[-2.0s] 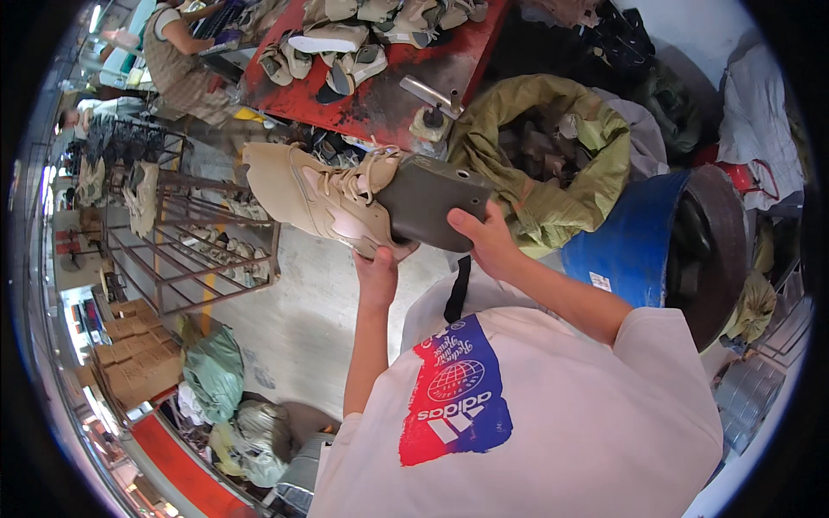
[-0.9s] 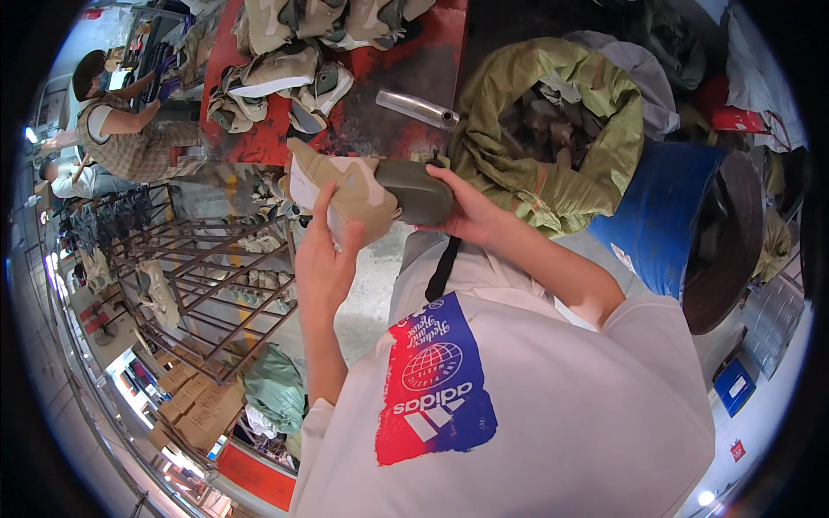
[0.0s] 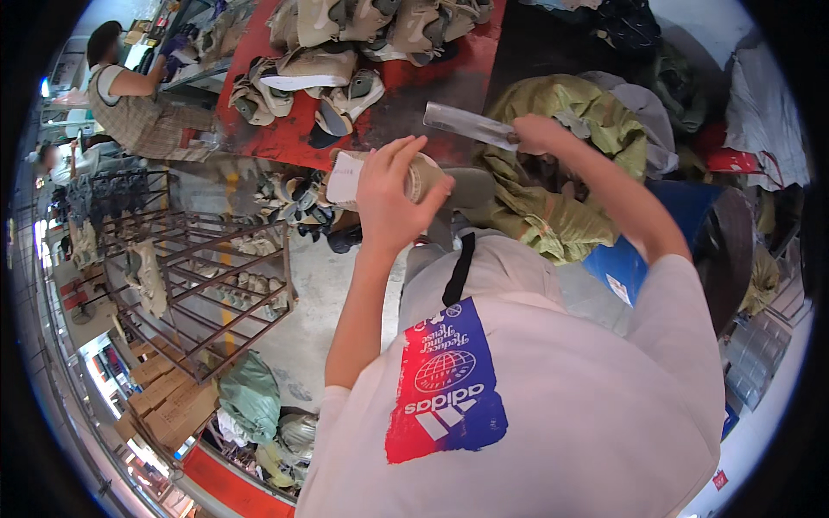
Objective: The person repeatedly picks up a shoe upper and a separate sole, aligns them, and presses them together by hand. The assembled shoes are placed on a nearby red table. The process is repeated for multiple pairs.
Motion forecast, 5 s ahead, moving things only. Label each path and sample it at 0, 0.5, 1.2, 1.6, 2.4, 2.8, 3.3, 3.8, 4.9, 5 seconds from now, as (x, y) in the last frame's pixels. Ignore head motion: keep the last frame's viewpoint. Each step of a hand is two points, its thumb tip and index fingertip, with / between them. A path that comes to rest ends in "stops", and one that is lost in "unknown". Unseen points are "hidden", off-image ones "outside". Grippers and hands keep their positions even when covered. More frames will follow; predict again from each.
beige lace-up shoe upper: (382, 180) (388, 175) (406, 173) (409, 160) (404, 172) (409, 149) (424, 150) (425, 145) (463, 140) (453, 132)
metal shoehorn tool: (471, 126) (462, 176) hidden hidden (503, 193) (457, 143) (455, 78) stops
left hand: (447, 180)/(423, 144) (377, 153)/(376, 135) (511, 192)/(506, 171) (534, 195)/(510, 179) (524, 204)/(505, 199) (521, 203)/(516, 193) (353, 135)/(362, 111) (357, 136)/(365, 112) (435, 149)/(442, 136) (436, 143)/(427, 127)
right hand: (526, 149)/(523, 138) (534, 191)/(531, 179) (490, 220)/(480, 201) (482, 217)/(478, 194) (536, 210)/(539, 201) (496, 149)/(495, 147) (421, 95)/(418, 93) (470, 80)/(470, 53) (492, 137)/(487, 126) (477, 125)/(468, 111)

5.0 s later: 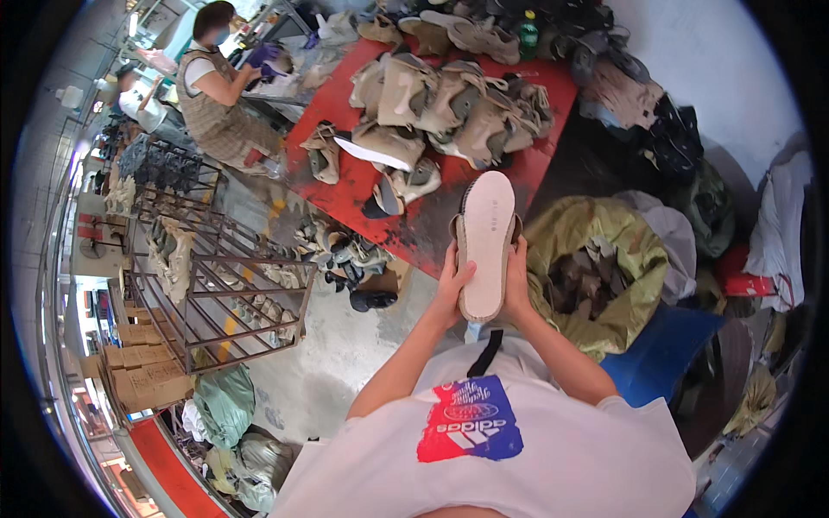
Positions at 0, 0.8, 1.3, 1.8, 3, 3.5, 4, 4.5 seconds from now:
yellow-green woven sack: (593, 275) (593, 275) (593, 275) (593, 275) (593, 275) (557, 296) (534, 317) (539, 319)
left hand: (469, 256)/(466, 236) (310, 121)/(306, 117) (310, 208)/(300, 200) (368, 364)/(366, 367) (404, 390)/(403, 389) (525, 340)/(524, 331) (467, 352)/(470, 332) (461, 351)/(463, 339)
right hand: (508, 244)/(504, 228) (555, 303)/(551, 302) (560, 314)/(558, 318) (540, 305)/(545, 310) (557, 287)/(575, 283) (510, 375)/(509, 369) (551, 384)/(534, 392) (502, 342)/(508, 351)

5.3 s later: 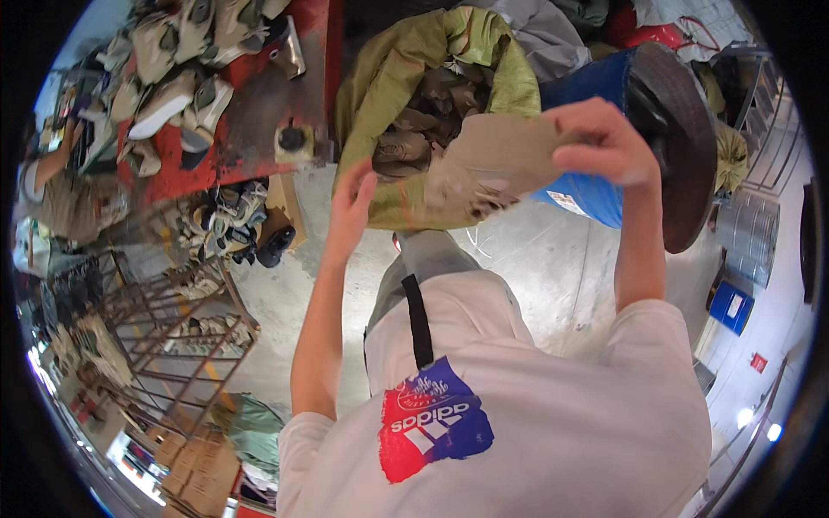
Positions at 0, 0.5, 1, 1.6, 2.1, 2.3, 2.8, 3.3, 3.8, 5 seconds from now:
beige lace-up shoe upper: (490, 168) (426, 225) (577, 197) (528, 200) (535, 228) (534, 238) (549, 240) (556, 244) (516, 213) (322, 344)
dark green shoe last: hidden hidden hidden hidden hidden hidden hidden hidden (618, 117) (436, 288)
left hand: (375, 179)/(371, 161) (431, 231)/(430, 214) (611, 234)/(569, 196) (561, 234)/(542, 215) (569, 252)/(543, 233) (562, 262)/(546, 240) (589, 268)/(554, 246) (596, 269)/(552, 247) (561, 248)/(519, 217) (367, 401)/(343, 328)
right hand: (563, 159)/(554, 148) (522, 229)/(511, 215) (632, 227)/(631, 210) (617, 170)/(622, 177) (599, 190)/(607, 182) (585, 173)/(585, 148) (567, 128)/(564, 123) (560, 116)/(574, 112) (629, 130)/(623, 117) (452, 274)/(428, 248)

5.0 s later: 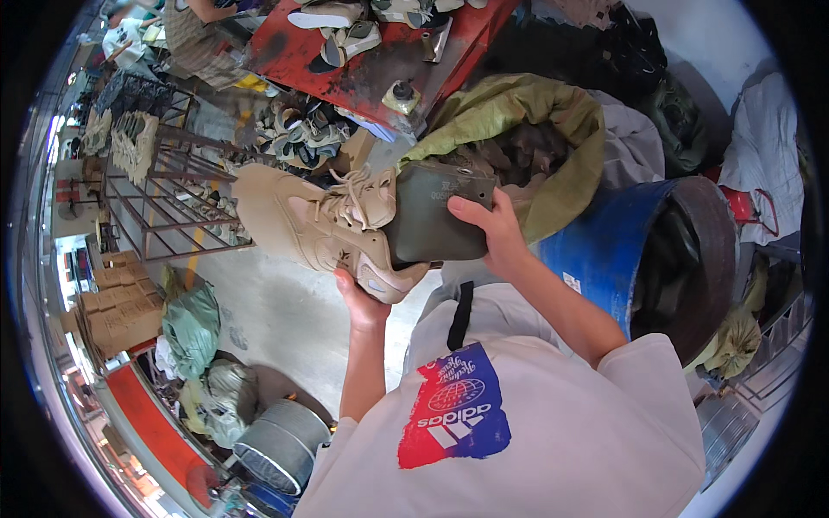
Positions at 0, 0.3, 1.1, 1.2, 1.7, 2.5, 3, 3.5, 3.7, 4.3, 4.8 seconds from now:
metal shoehorn tool: (439, 39) (439, 39) (439, 39) (439, 39) (439, 39) (445, 54) (459, 74) (448, 81) (410, 72) (450, 147) hidden
beige lace-up shoe upper: (326, 227) (303, 140) (338, 73) (336, 71) (349, 54) (346, 60) (349, 58) (347, 56) (348, 54) (353, 60) (370, 58)
dark green shoe last: (438, 214) (387, 140) (386, 106) (383, 105) (389, 97) (401, 77) (399, 69) hidden hidden hidden hidden
left hand: (329, 275)/(349, 229) (297, 164)/(316, 151) (323, 68)/(313, 57) (323, 62)/(315, 53) (337, 43)/(336, 33) (349, 49)/(336, 56) (363, 56)/(342, 40) (349, 40)/(352, 33) (346, 37)/(353, 30) (430, 82)/(429, 75) (463, 89)/(442, 86)
right hand: (455, 201)/(449, 189) (396, 130)/(395, 126) (405, 94)/(387, 98) (405, 93)/(385, 96) (409, 80)/(379, 94) (436, 85)/(440, 87) (500, 109)/(506, 101) (515, 98)/(523, 92) (461, 81)/(470, 73) (448, 156)/(448, 139) (425, 161)/(433, 153)

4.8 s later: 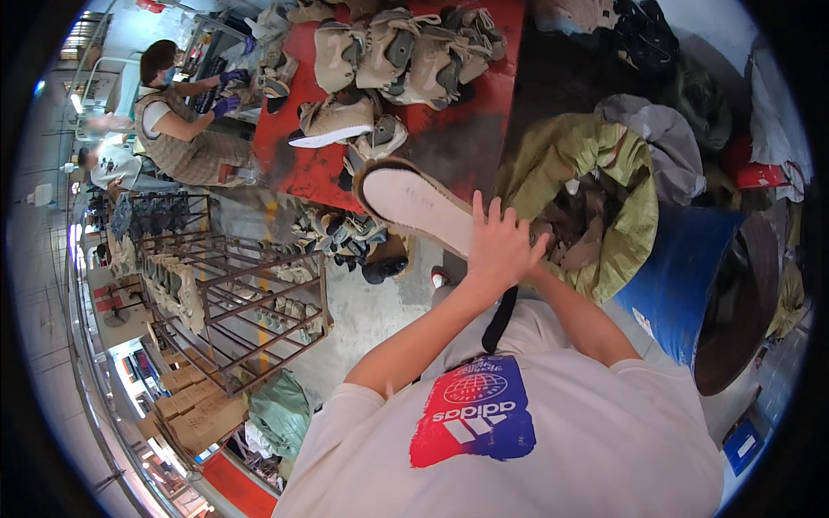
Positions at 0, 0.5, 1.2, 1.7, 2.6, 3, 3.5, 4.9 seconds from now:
metal shoehorn tool: hidden hidden (517, 176) (466, 165) stops
beige lace-up shoe upper: (427, 207) (431, 207) (457, 182) (441, 196) (454, 185) (406, 71) (386, 47) hidden
left hand: (544, 234)/(517, 225) (533, 255)/(516, 250) (538, 250)/(527, 243) (397, 193)/(392, 168) (440, 196)/(443, 186) (382, 122)/(370, 99) (415, 257)/(413, 242) (514, 329)/(506, 308)
right hand: (494, 258)/(497, 243) (495, 273)/(499, 265) (539, 216)/(539, 215) (450, 148)/(421, 132) (482, 170)/(472, 174) (438, 50)/(426, 51) (387, 82)/(382, 64) (630, 247)/(634, 241)

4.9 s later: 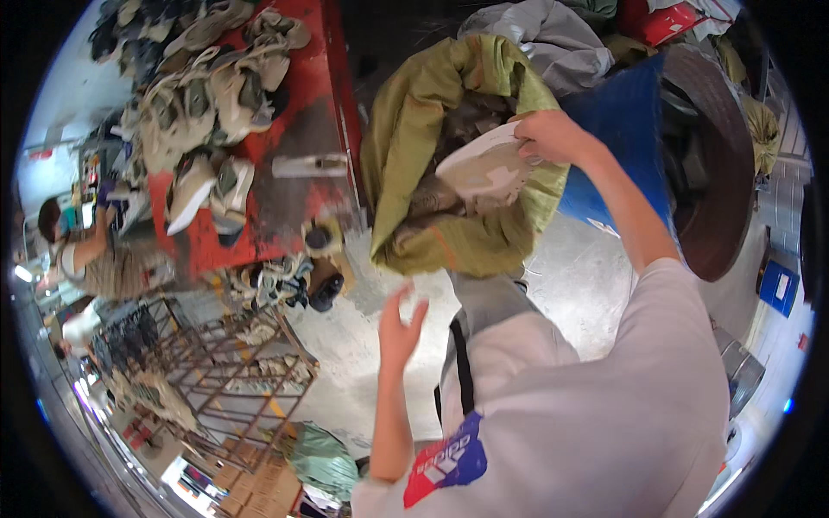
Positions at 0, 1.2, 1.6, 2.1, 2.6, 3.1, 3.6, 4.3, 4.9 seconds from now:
beige lace-up shoe upper: (490, 168) (649, 267) (631, 259) (618, 359) (591, 346) (589, 347) (561, 352) (563, 342) (558, 362)
dark green shoe last: hidden hidden hidden hidden hidden hidden (598, 129) (605, 134) (629, 163)
left hand: (429, 309)/(411, 290) (632, 303)/(610, 282) (642, 325)/(629, 291) (630, 365)/(613, 323) (602, 356)/(591, 323) (601, 360)/(598, 333) (575, 367)/(572, 346) (576, 366)/(574, 339) (568, 387)/(570, 353)
right hand: (525, 153)/(528, 144) (678, 264)/(680, 246) (673, 167)/(660, 159) (667, 95)/(672, 123) (683, 90)/(680, 96) (646, 111)/(658, 105) (654, 137)/(654, 121) (628, 132)/(628, 107) (657, 168)/(654, 152)

